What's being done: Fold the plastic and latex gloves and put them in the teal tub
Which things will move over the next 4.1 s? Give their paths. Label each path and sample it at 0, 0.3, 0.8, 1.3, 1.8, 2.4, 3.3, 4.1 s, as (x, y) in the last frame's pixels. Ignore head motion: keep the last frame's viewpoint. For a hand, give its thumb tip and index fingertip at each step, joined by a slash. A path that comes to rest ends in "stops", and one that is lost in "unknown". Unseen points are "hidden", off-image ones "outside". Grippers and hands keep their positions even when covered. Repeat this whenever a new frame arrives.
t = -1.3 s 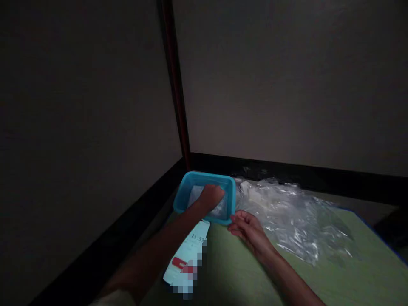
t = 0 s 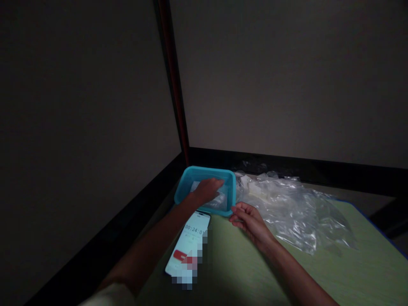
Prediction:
folded clear plastic glove: (219, 198) (218, 197) (218, 197) (219, 198) (216, 195) (217, 193) (217, 192) (217, 189)
left hand: (221, 194)/(221, 187) (221, 195)/(222, 188) (221, 196)/(221, 189) (222, 197)/(223, 191) (219, 188)/(220, 182) (219, 179)/(223, 176) (223, 190)/(224, 186) (214, 190)/(218, 196)
right hand: (230, 207)/(234, 212) (230, 206)/(234, 212) (229, 206)/(234, 211) (230, 205)/(234, 211) (229, 204)/(234, 209) (229, 201)/(234, 206) (228, 196)/(235, 203) (230, 175)/(225, 177)

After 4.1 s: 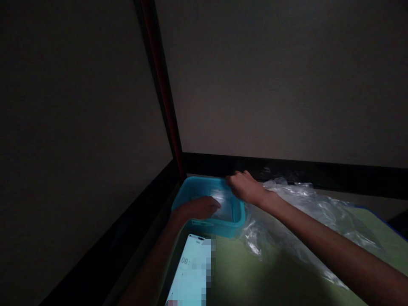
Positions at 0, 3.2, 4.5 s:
left hand: (215, 207)/(221, 213) (215, 213)/(221, 221) (206, 203)/(216, 208)
right hand: (235, 187)/(229, 189) (220, 220)/(219, 216) (261, 204)/(253, 212)

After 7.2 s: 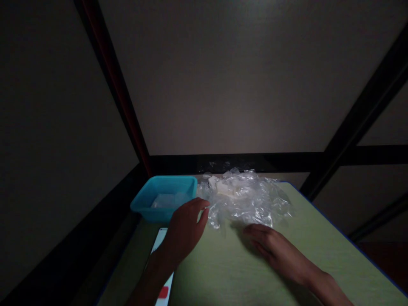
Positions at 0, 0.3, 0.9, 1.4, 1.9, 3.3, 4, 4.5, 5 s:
clear plastic glove: hidden hidden hidden (245, 223) (246, 248) (249, 281) (247, 284) stops
left hand: (205, 210)/(210, 208) (227, 234)/(237, 229) (235, 247)/(241, 250) (229, 232)/(230, 223) (230, 232)/(230, 222) (243, 269)/(241, 231) stops
right hand: (252, 240)/(238, 237) (249, 220)/(246, 209) (253, 212)/(252, 196) (253, 243)/(244, 239) (246, 284)/(248, 293) (264, 244)/(253, 228) (268, 260)/(256, 226) (270, 226)/(259, 227) (289, 283)/(265, 245)

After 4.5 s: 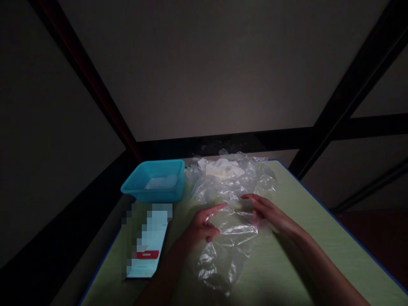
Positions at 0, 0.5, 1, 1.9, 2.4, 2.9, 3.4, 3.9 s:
clear plastic glove: (224, 245) (223, 244) (222, 246) (230, 251) (246, 263) (245, 272) (244, 263) (234, 265)
left hand: (219, 234)/(225, 206) (219, 233)/(223, 205) (219, 232)/(224, 206) (222, 254)/(232, 220) (217, 238)/(225, 210) (218, 252)/(229, 210) (211, 239)/(216, 205) (238, 285)/(222, 247)
right hand: (247, 197)/(241, 200) (257, 241)/(241, 214) (254, 231)/(250, 226) (262, 218)/(265, 225) (261, 209)/(251, 224) (252, 204)/(250, 211) (246, 219)/(249, 220) (236, 248)/(226, 235)

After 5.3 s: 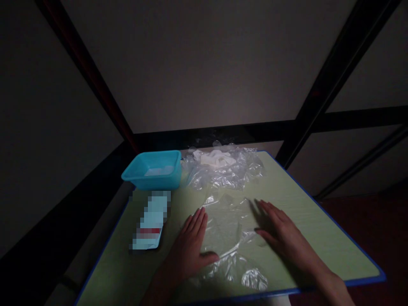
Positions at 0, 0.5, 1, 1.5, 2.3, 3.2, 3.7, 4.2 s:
clear plastic glove: (229, 240) (226, 241) (226, 242) (230, 241) (228, 233) (225, 236) (227, 232) (223, 241)
left hand: (213, 257)/(209, 216) (211, 255)/(207, 216) (215, 248)/(209, 212) (229, 252)/(221, 221) unknown
right hand: (258, 228)/(255, 204) (265, 239)/(249, 217) (269, 245)/(251, 231) (243, 258)/(241, 227) (219, 197)/(218, 194) (215, 214)/(204, 204) (216, 211)/(210, 196) (216, 223)/(206, 203)

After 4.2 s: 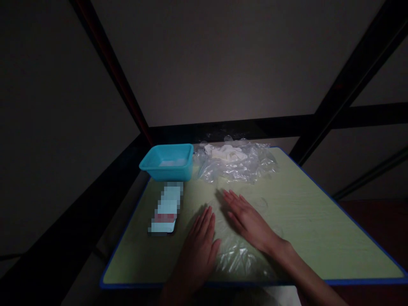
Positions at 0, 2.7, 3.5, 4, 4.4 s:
clear plastic glove: (235, 230) (247, 229) (243, 229) (243, 224) (243, 223)
left hand: (215, 240)/(218, 214) (220, 203)/(218, 210) (215, 200)/(210, 186) stops
right hand: (228, 213)/(219, 195) (248, 185)/(250, 190) (246, 216)/(234, 204) (260, 201)/(242, 185) (270, 192)/(260, 174)

